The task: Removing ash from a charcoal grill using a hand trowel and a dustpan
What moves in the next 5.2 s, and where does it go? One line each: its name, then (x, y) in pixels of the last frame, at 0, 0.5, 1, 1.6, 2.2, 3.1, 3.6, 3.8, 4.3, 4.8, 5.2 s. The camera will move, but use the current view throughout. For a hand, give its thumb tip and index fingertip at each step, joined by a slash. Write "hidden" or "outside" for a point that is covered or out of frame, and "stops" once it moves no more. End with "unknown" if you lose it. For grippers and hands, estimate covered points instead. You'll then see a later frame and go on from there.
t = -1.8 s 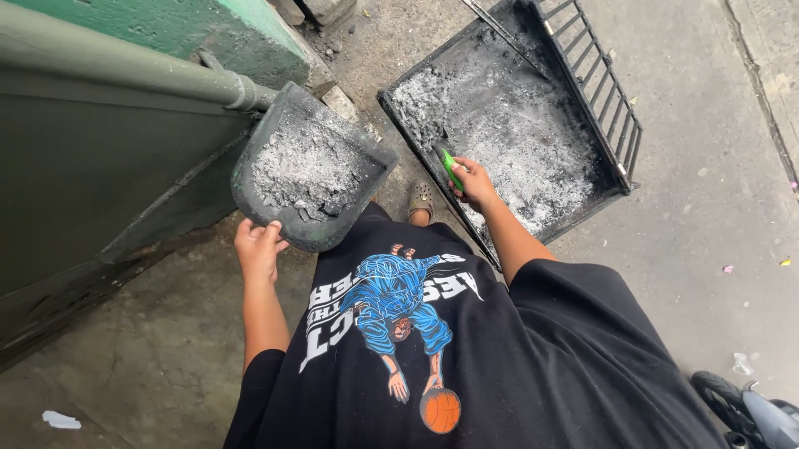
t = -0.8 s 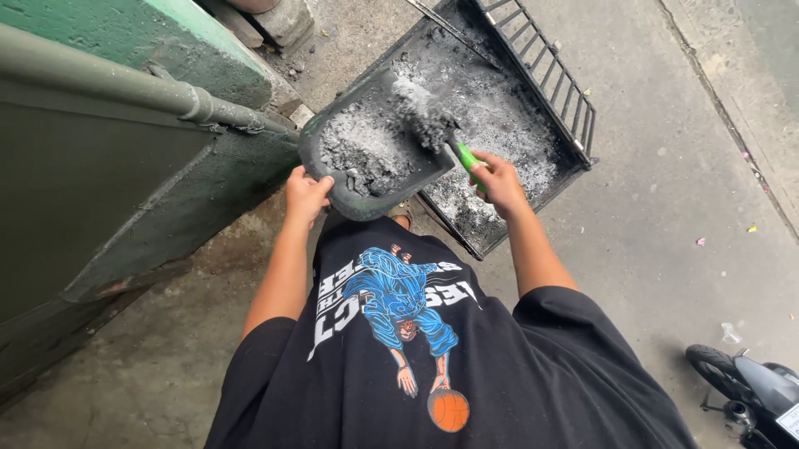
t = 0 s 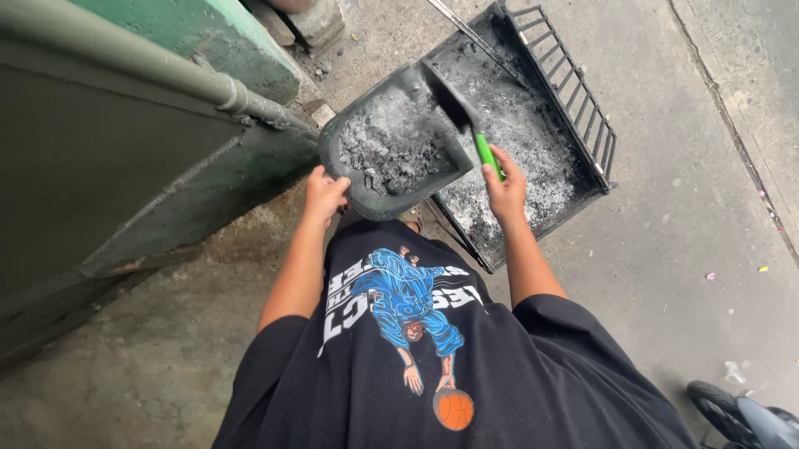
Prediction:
dark green plastic dustpan: (393, 142) (323, 164) (300, 171) (298, 163) (302, 150) (308, 150) (308, 152) (307, 152) (297, 155) (301, 156) (307, 159)
green-handled hand trowel: (472, 125) (447, 132) (444, 140) (462, 125) (469, 149) (475, 169) (480, 180) (481, 195) (491, 210) (497, 241) (489, 234)
left hand: (347, 179)/(320, 169) (288, 210)/(262, 208) (264, 223)/(246, 218) (257, 212)/(238, 203) (258, 197)/(241, 187) (262, 197)/(246, 188) (263, 202)/(248, 192) (262, 204)/(246, 194) (253, 211)/(235, 202) (254, 209)/(234, 199) (260, 212)/(240, 201)
right hand: (483, 164)/(490, 142) (459, 171)/(457, 149) (456, 176)/(455, 155) (462, 165)/(470, 143) (466, 181)/(475, 166) (484, 201)/(485, 188) (490, 212)/(491, 199) (494, 226)/(495, 214) (513, 237)/(514, 227) (526, 266)/(524, 258) (510, 250)/(507, 244)

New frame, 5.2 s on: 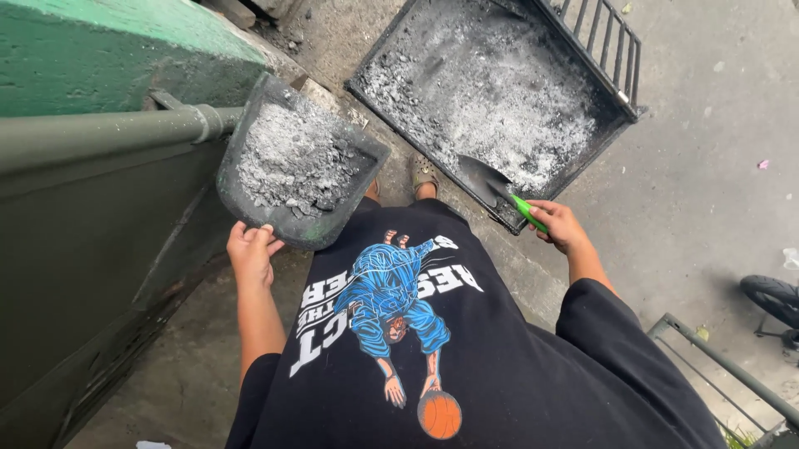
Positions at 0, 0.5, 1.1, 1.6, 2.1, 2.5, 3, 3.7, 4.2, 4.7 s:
dark green plastic dustpan: (298, 161) (299, 160) (294, 170) (304, 168) (370, 131) (386, 114) (376, 115) (311, 136) (289, 158) (283, 156)
green-handled hand trowel: (506, 193) (483, 172) (427, 127) (432, 127) (465, 118) (435, 135) (420, 146) (447, 73) (441, 89) (475, 81)
left hand: (267, 229)/(245, 220) (267, 228)/(247, 220) (265, 235)/(242, 230) (272, 231)/(246, 224) (331, 175)/(304, 166) (343, 155)/(332, 152) (333, 158)/(320, 154) (279, 194)/(256, 191) (260, 220)/(239, 217) (252, 217)/(235, 211)
right hand: (531, 208)/(527, 200) (509, 188)/(505, 181) (446, 137)/(440, 131) (456, 139)/(449, 133) (502, 139)/(494, 127) (472, 162)/(466, 143) (464, 169)/(458, 155) (459, 117)/(457, 94) (454, 123)/(451, 102) (481, 125)/(486, 101)

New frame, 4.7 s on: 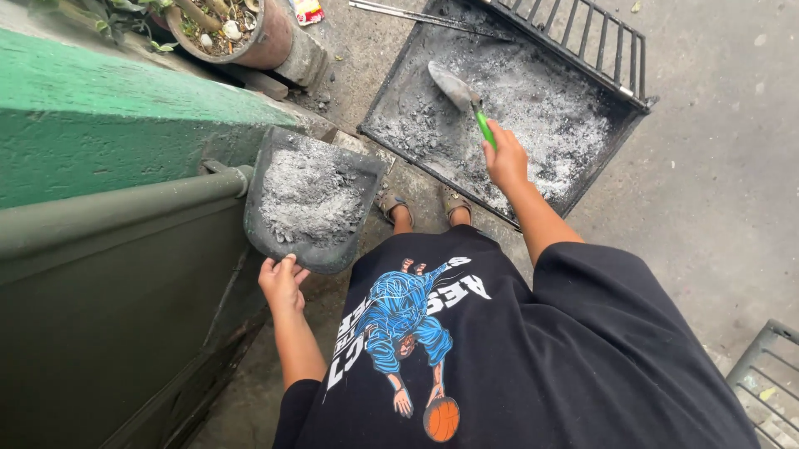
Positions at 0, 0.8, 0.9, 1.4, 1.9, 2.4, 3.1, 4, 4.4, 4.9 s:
dark green plastic dustpan: (312, 200) (314, 184) (315, 183) (318, 181) (329, 180) (328, 184) (320, 202) (320, 202) (318, 197) (358, 159)
green-handled hand trowel: (472, 105) (480, 178) (496, 180) (516, 206) (542, 223) (524, 211) (527, 202) (436, 151) (438, 150) (465, 136)
left hand: (290, 256)/(277, 253) (294, 244)/(278, 240) (294, 243)/(279, 238) (298, 244)/(284, 239) (310, 242)/(296, 237) (309, 248)/(294, 243) (304, 266)/(286, 264) (300, 266)/(284, 260) (295, 262)/(277, 257) (331, 210)/(310, 208)
right hand: (485, 143)/(486, 120) (498, 213)/(497, 192) (513, 213)/(515, 193) (529, 237)/(533, 217) (564, 253)/(563, 235) (551, 232)/(545, 221) (558, 209)/(551, 204) (458, 153)/(453, 152) (462, 154)/(456, 151) (503, 147)/(492, 140)

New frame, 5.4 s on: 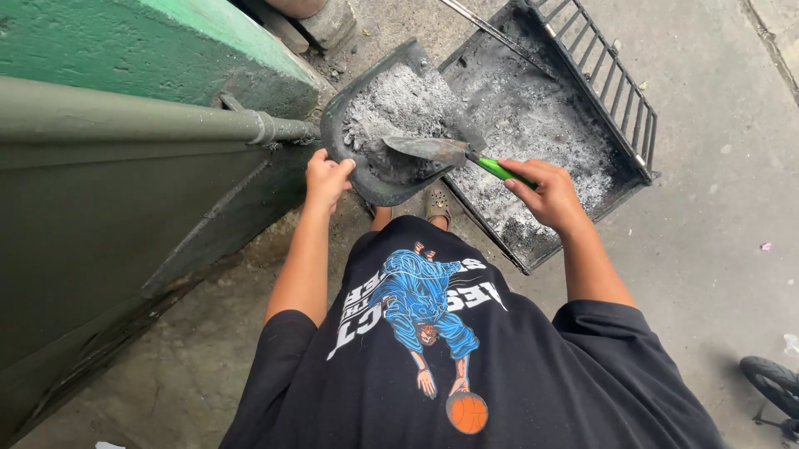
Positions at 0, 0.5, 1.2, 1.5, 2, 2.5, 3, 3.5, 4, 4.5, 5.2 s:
dark green plastic dustpan: (399, 123) (379, 119) (319, 160) (319, 158) (312, 153) (321, 151) (355, 142) (366, 115) (356, 108) (349, 100) (348, 111)
green-handled hand trowel: (464, 156) (513, 124) (490, 118) (485, 127) (501, 157) (523, 178) (613, 209) (574, 241) (561, 242) (537, 259) (535, 268)
left hand: (351, 162)/(332, 152) (336, 164)/(310, 158) (287, 215)/(265, 211) (287, 213)/(269, 208) (282, 209)/(268, 202) (290, 210)/(278, 205) (321, 197)/(310, 195) (311, 160)/(300, 146) (296, 144)/(285, 128) (289, 139)/(278, 123) (289, 153)/(279, 136)
right hand: (504, 180)/(497, 163) (539, 156)/(539, 139) (502, 157)/(506, 140) (490, 160)/(490, 142) (497, 191)/(509, 172) (518, 211)/(531, 195) (575, 245)/(606, 229) (536, 273)/(559, 249) (515, 264)/(541, 246) (521, 279)/(545, 265) (505, 292)/(524, 283)

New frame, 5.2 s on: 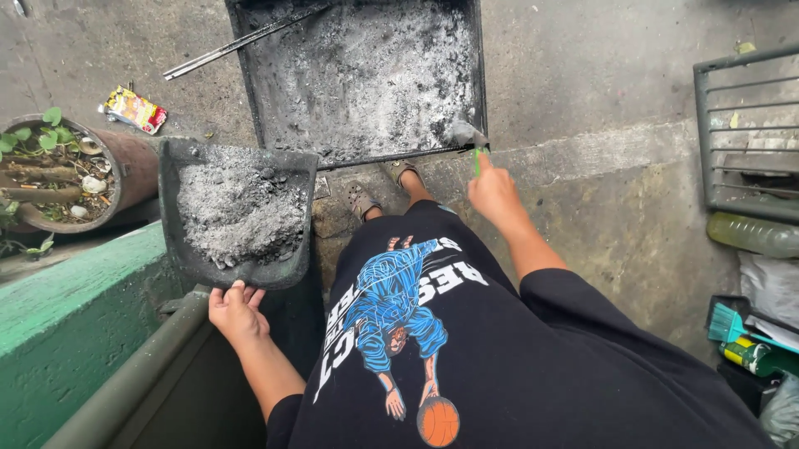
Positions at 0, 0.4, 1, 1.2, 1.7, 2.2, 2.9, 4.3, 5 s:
dark green plastic dustpan: (237, 212) (234, 214) (232, 220) (233, 220) (237, 219) (236, 214) (243, 220) (243, 232) (259, 245)
green-handled hand trowel: (472, 142) (475, 116) (472, 64) (473, 135) (477, 96) (489, 95) (486, 99) (435, 124) (452, 88)
left hand: (241, 285)/(223, 283) (235, 285)/(218, 284) (233, 290)/(210, 297) (240, 290)/(216, 297) (244, 289)/(222, 295) (250, 287)/(226, 293) (262, 290)/(240, 298) (254, 302)/(233, 307) (273, 317)/(252, 317)
right hand: (475, 183)/(480, 159) (470, 162)/(475, 135) (467, 108)/(478, 75) (476, 180)/(478, 146) (524, 112)/(515, 94) (529, 100)/(512, 85) (515, 86)/(508, 90) (450, 108)/(454, 116) (490, 97)/(483, 79)

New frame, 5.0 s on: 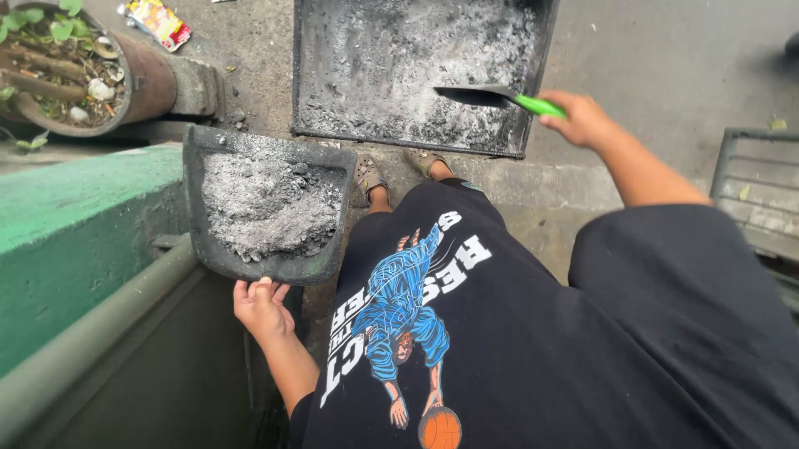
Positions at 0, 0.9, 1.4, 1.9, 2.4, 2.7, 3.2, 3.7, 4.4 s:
dark green plastic dustpan: (266, 205) (315, 238) (318, 241) (314, 237) (313, 233) (310, 238) (319, 247) (323, 232) (330, 229)
green-handled hand trowel: (504, 96) (484, 118) (471, 99) (469, 120) (498, 129) (498, 130) (480, 125) stops
left hand: (265, 282)/(243, 276) (349, 310)/(334, 311) (354, 312)/(338, 316) (350, 311)/(333, 313) (348, 307)/(331, 309) (347, 311)/(329, 312) (355, 318)/(336, 319) (351, 310)/(330, 309) (355, 305)/(334, 305)
right hand: (541, 116)/(538, 95) (522, 137)/(510, 118) (506, 119)/(496, 101) (506, 137)/(496, 120) (533, 140)/(523, 124) (536, 142)/(524, 129) (512, 129)/(501, 124) stops

